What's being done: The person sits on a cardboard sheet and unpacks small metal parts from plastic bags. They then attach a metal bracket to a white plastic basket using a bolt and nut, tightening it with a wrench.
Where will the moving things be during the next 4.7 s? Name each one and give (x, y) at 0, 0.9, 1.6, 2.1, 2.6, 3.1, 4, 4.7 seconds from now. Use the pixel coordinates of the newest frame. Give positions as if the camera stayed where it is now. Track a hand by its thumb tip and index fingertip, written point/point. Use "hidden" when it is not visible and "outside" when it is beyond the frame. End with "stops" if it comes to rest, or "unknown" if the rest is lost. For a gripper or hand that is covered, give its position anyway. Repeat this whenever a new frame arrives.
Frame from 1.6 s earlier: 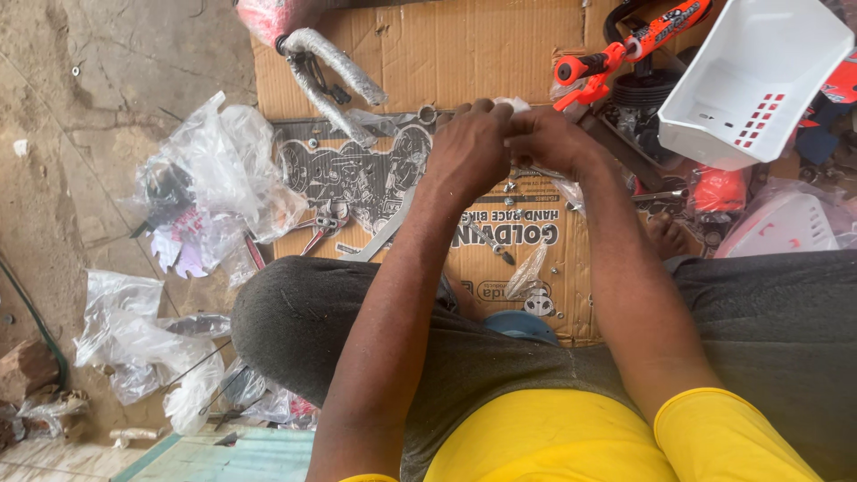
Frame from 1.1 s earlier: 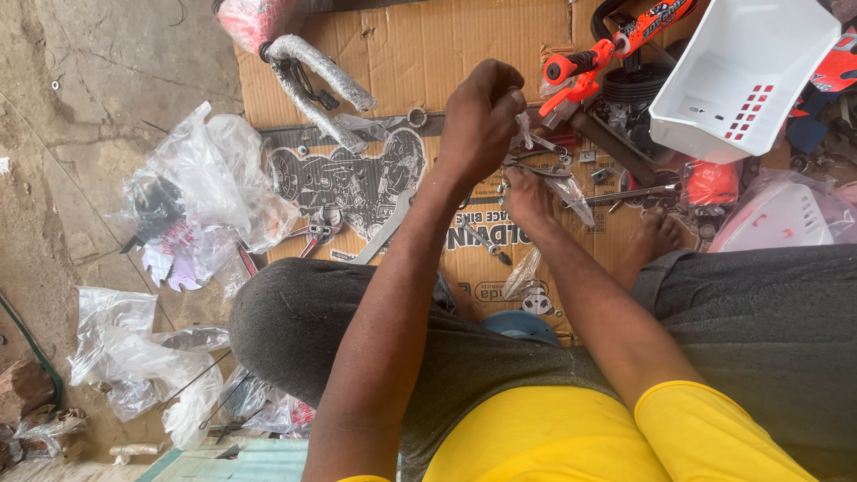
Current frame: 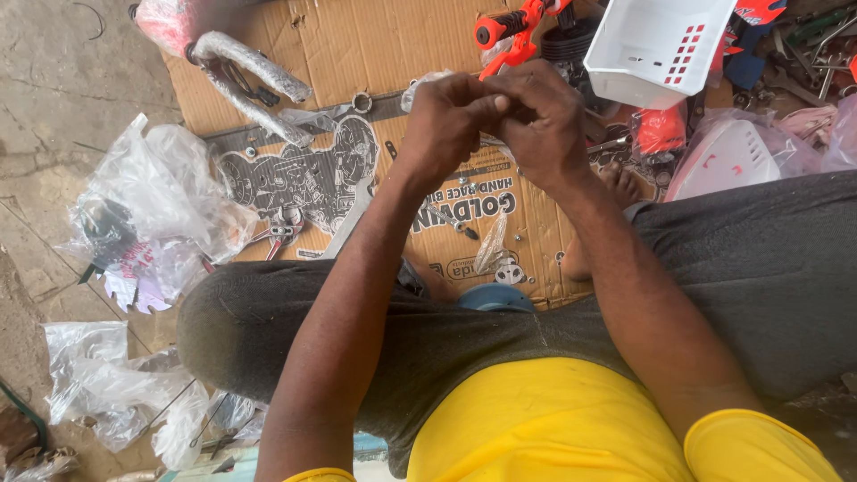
small clear plastic parts bag: (423, 88) (432, 77) (450, 70) (455, 73) (448, 78) (443, 82) (413, 89) (413, 89)
small metal bolt with nut: hidden (477, 80) (474, 82) (482, 96) (478, 75) (476, 94) (473, 73) (486, 65)
left hand: (502, 97)/(496, 96) (464, 75)/(463, 98) (458, 74)/(458, 93) (466, 75)/(460, 95) (465, 80)/(472, 91) (452, 85)/(439, 66) (473, 77)/(475, 68) (477, 79)/(486, 59)
right hand: (485, 110)/(489, 86) (491, 87)/(495, 74) (486, 84)/(478, 80) (489, 85)/(477, 79) (488, 76)/(484, 69) (506, 53)/(506, 55) (481, 83)/(480, 70) (493, 74)/(495, 56)

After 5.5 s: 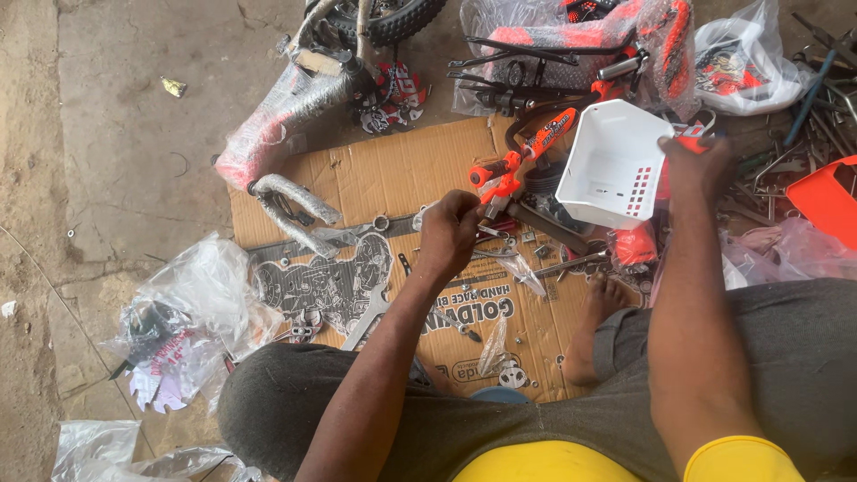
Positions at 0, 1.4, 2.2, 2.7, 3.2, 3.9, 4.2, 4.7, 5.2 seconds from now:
white plastic basket: (613, 163) (475, 260) (459, 269) (434, 223) (380, 199) (404, 179) (397, 161) (434, 154) (449, 174)
black metal bracket with ring: hidden hidden hidden hidden (434, 293) (443, 286) (446, 284) (598, 127) (478, 190)
small metal bolt with nut: (481, 214) hidden hidden hidden (431, 222) hidden hidden hidden hidden
left hand: (481, 208)/(477, 208) (473, 218)/(470, 214) (473, 219)/(467, 218) (461, 196)/(425, 195) (404, 188)/(423, 205) (407, 179)/(419, 194) (408, 177)/(415, 188) (444, 187)/(449, 185) (461, 204)/(469, 210)
right hand: (651, 139)/(673, 143) (515, 209)/(496, 198) (521, 218)/(501, 211) (509, 215)/(494, 199) (449, 226)/(446, 205) (409, 260)/(414, 247) (446, 266)/(436, 257) (593, 149)/(597, 140) (484, 192)/(489, 189)

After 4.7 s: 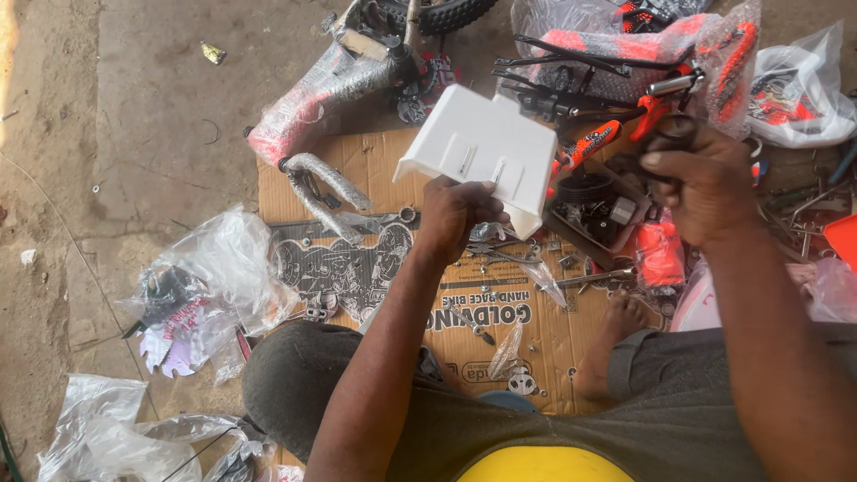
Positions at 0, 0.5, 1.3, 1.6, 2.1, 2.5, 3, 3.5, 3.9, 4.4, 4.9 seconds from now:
white plastic basket: (479, 153) (494, 175) (498, 174) (494, 171) (486, 180) (501, 177) (501, 180) (485, 178) (482, 190) (501, 188) (505, 186)
black metal bracket with ring: (659, 145) (523, 194) (521, 200) (519, 195) (530, 192) (525, 201) (513, 210) (511, 208) (507, 230) (521, 226) (521, 227)
left hand: (488, 187)/(492, 185) (503, 206)/(509, 213) (513, 216)/(516, 222) (509, 210)/(513, 219) (509, 204)/(504, 204) (515, 234)/(508, 216) (503, 228)/(488, 231) (506, 224)/(486, 236) (502, 239)/(489, 241) (516, 238)/(501, 242) (518, 240)/(501, 244)
right hand: (648, 166)/(653, 158) (528, 197)/(534, 195) (516, 205)/(523, 196) (516, 203)/(523, 204) (526, 201)/(524, 180) (521, 204)/(519, 189) (506, 213)/(504, 198) (509, 215)/(513, 207) (515, 232)/(521, 231) (520, 228)/(524, 226) (523, 230)/(531, 222)

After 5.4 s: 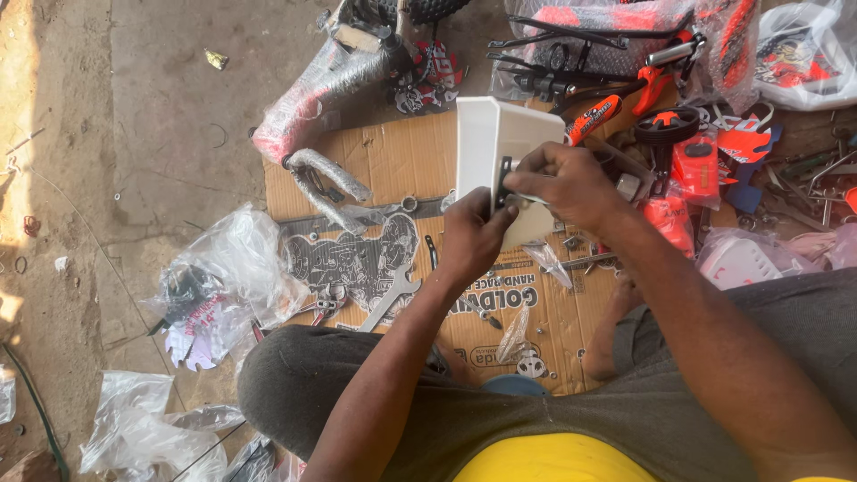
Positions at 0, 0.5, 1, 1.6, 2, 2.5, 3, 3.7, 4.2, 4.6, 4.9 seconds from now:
white plastic basket: (503, 158) (487, 159) (488, 161) (483, 160) (481, 163) (483, 164) (488, 163) (490, 158) (492, 158) (495, 150) (494, 146)
black metal bracket with ring: (510, 181) (507, 155) (521, 165) (520, 165) (519, 169) (520, 170) stops
left hand: (511, 207)/(504, 213) (510, 206)/(504, 193) (525, 219)/(522, 204) (527, 215)/(527, 199) (526, 219)/(525, 204) (526, 221)/(525, 205) (522, 222)/(524, 205) (519, 220)/(520, 202) (518, 219)/(521, 203) (518, 216)/(521, 195) (516, 215)/(517, 196)
right hand: (530, 171)/(531, 171) (550, 179)/(549, 171) (511, 194)/(513, 189) (523, 197)/(520, 190) (520, 197)/(514, 187) (522, 200)/(518, 192) (519, 201)/(519, 194) (516, 201)/(520, 194) (514, 200)/(523, 202) (516, 205)/(520, 206) (521, 214)/(518, 193)

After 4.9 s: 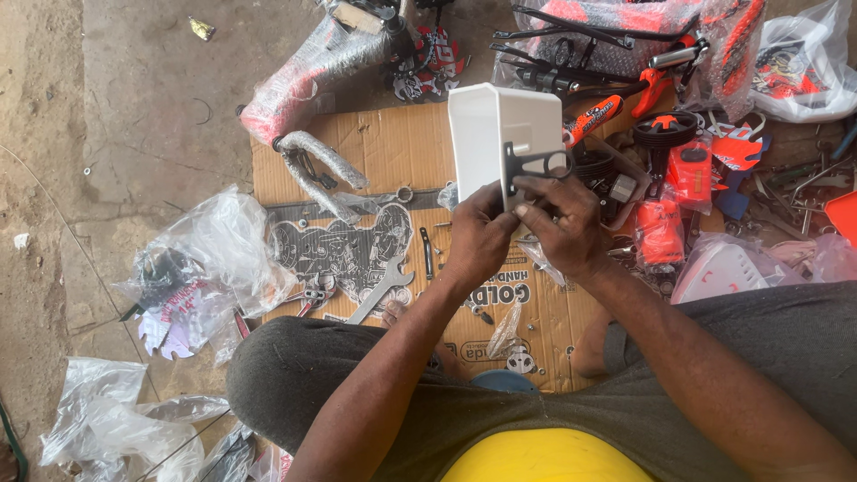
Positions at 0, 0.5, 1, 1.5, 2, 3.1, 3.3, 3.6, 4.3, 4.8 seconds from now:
white plastic basket: (502, 139) (510, 141) (515, 145) (511, 143) (511, 143) (527, 176) (513, 229) (540, 273) stops
black metal bracket with ring: (533, 163) (539, 163) (542, 162) (541, 164) (526, 162) (485, 183) (490, 217) (521, 269) stops
small metal bolt with nut: (516, 191) hidden hidden hidden (490, 180) hidden hidden hidden hidden hidden
left hand: (519, 211)/(521, 192) (521, 215)/(524, 191) (522, 215)/(525, 201) (520, 213)/(522, 195) (485, 202)/(493, 184) (469, 162)/(477, 168) (505, 175)/(491, 182) (518, 200)/(511, 190) (527, 213)/(528, 190) (525, 212)/(526, 185)
right hand: (526, 210)/(524, 188) (520, 197)/(526, 184) (509, 188)/(529, 185) (511, 189)/(530, 191) (517, 207)/(525, 196) (533, 314)/(528, 314) (559, 342)/(550, 343) (543, 196)/(532, 185) (539, 202)/(534, 192) (542, 192)/(534, 192)

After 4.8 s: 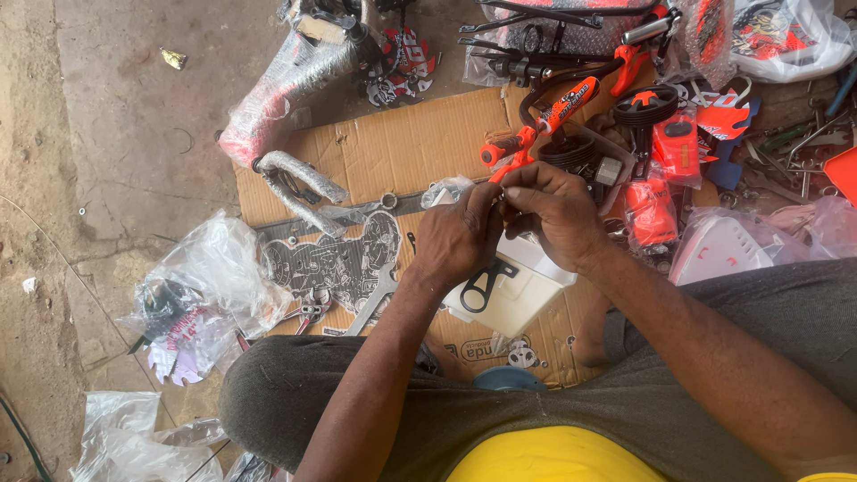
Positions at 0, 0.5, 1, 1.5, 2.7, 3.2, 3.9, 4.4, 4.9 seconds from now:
white plastic basket: (506, 288) (506, 288) (506, 288) (506, 288) (506, 288) (506, 288) (506, 288) (486, 287) (474, 292)
black metal bracket with ring: (485, 285) (485, 285) (485, 285) (485, 285) (485, 285) (485, 285) (485, 285) (470, 282) (465, 285)
right hand: (515, 189)/(507, 190) (509, 185)/(501, 191) (513, 190)/(509, 183) (511, 191)/(504, 187) (512, 195)/(508, 186) (512, 193)/(504, 185) (509, 188)/(498, 195) (494, 250)/(483, 249) (499, 255)/(483, 252)

